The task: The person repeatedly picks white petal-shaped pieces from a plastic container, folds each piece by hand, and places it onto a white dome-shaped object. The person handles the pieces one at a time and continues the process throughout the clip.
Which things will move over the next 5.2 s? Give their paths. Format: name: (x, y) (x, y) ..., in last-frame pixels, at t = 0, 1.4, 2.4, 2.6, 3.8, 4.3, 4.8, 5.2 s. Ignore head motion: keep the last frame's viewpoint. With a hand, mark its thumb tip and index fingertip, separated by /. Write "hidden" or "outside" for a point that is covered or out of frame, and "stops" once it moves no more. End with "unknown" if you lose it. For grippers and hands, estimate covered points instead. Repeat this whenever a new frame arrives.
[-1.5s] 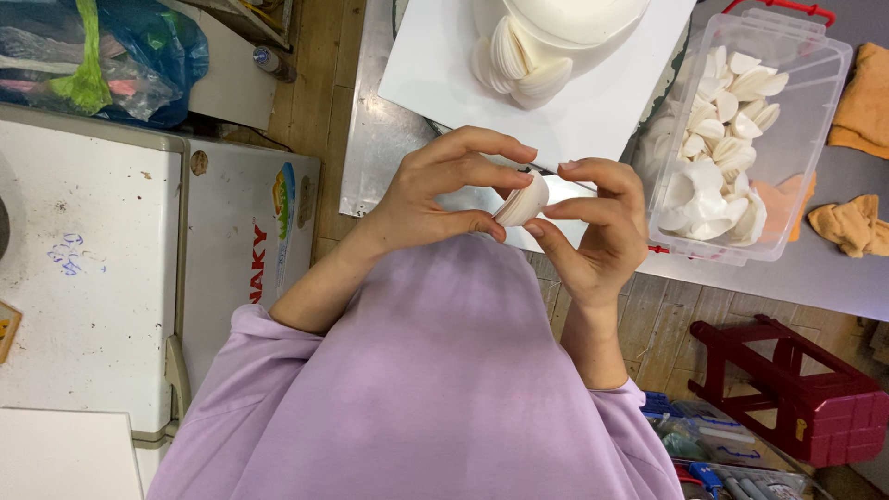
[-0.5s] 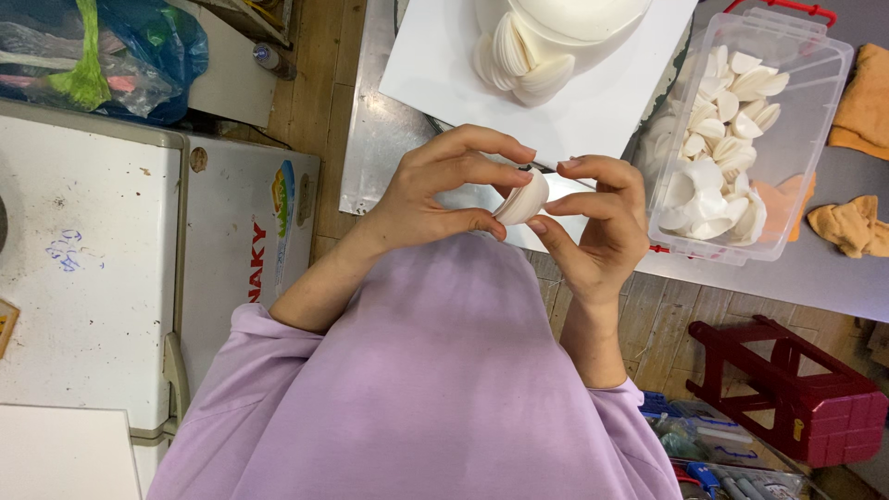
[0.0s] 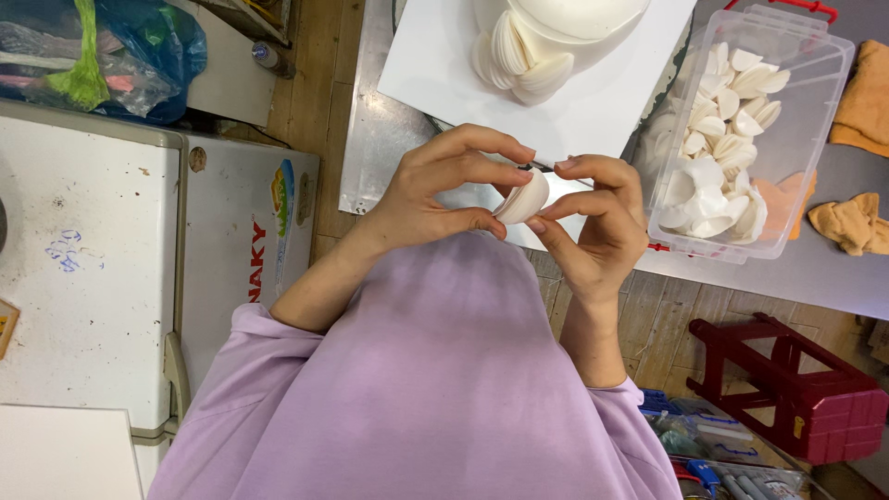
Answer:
white folded petal piece: (524, 197) (433, 60) (450, 49) (468, 51) (474, 48) (486, 43) stops
white folded petal piece: hidden hidden hidden hidden hidden hidden (780, 124) (620, 201)
left hand: (507, 234)/(523, 182) (437, 91)/(417, 33) (450, 79)/(433, 26) (459, 78)/(451, 28) (471, 77)/outside (530, 201)/(534, 183) (538, 214)/(543, 196) (597, 229)/(622, 165)
right hand: (523, 216)/(548, 209) (546, 191)/(562, 180) (547, 192)/(562, 181) (547, 192)/(562, 180) (559, 183)/(572, 173) (770, 135)/(788, 122) (734, 117)/(814, 76) (583, 219)/(690, 189)

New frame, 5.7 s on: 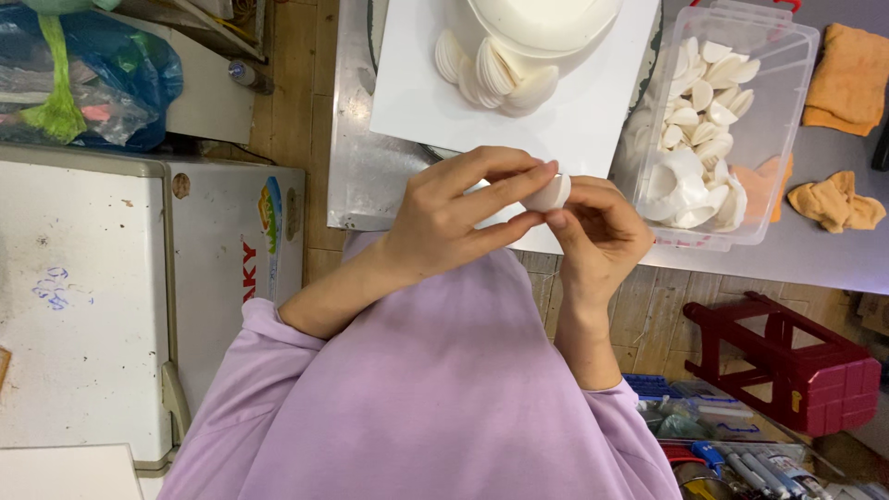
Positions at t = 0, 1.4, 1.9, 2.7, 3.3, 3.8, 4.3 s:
white folded petal piece: (547, 193) (521, 202) (532, 201) (516, 208) (522, 194) (514, 188) (519, 200)
left hand: (543, 213)/(550, 165) (506, 206)/(516, 178) (535, 251)/(528, 183) (502, 205)/(498, 164) (518, 235)/(500, 184) (505, 188)/(505, 164) (511, 229)/(501, 179)
right hand: (550, 205)/(561, 188) (552, 212)/(545, 196) (554, 223)/(547, 204) (545, 210)/(530, 198) (540, 216)/(535, 178) (511, 206)/(522, 181) (535, 226)/(533, 185)

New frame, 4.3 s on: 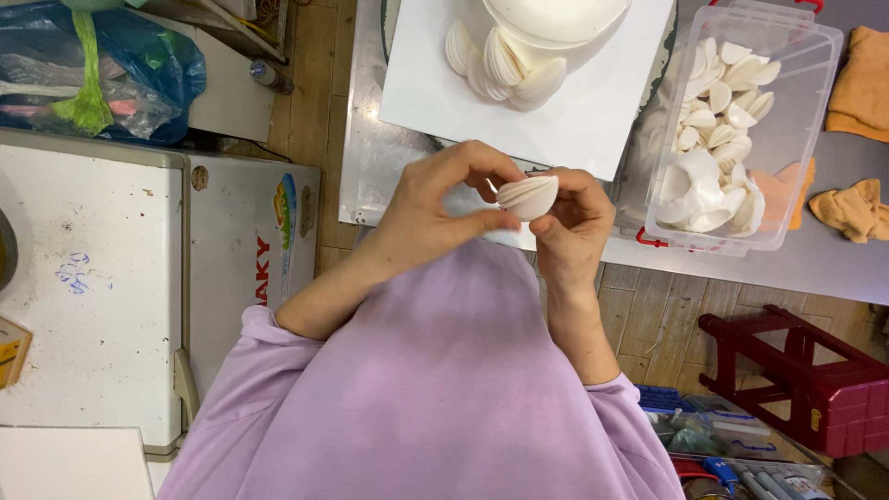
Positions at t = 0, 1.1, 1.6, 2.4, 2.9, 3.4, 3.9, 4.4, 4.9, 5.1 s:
white folded petal piece: (528, 197) (518, 192) (521, 197) (518, 188) (545, 195) (522, 221) (510, 211) (509, 218) (510, 226) (498, 215)
left hand: (519, 225)/(511, 174) (521, 233)/(511, 176) (524, 240)/(515, 179) (519, 199)/(521, 164) (529, 215)/(543, 195) (521, 240)/(518, 209) (491, 196)/(497, 187) (515, 259)/(524, 187) (495, 277)/(511, 201) (503, 240)/(514, 198)
right hand: (543, 224)/(543, 184) (539, 219)/(535, 177) (535, 221)/(535, 179) (501, 212)/(519, 183) (538, 208)/(548, 161) (522, 217)/(534, 208) (527, 245)/(515, 202) (523, 240)/(522, 184) (530, 238)/(511, 195) (508, 241)/(518, 193)

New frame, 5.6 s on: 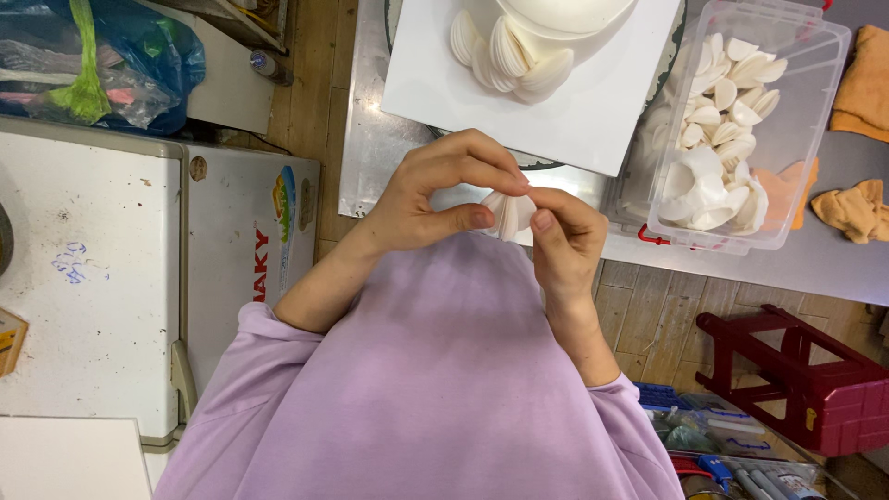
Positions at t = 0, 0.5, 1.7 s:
white folded petal piece: (507, 212) (511, 203) (514, 195)
left hand: (493, 230)/(517, 194) (508, 254)/(522, 172) (503, 227)/(513, 161)
right hand: (540, 213)/(523, 191) (541, 231)/(522, 181) (498, 228)/(526, 167)

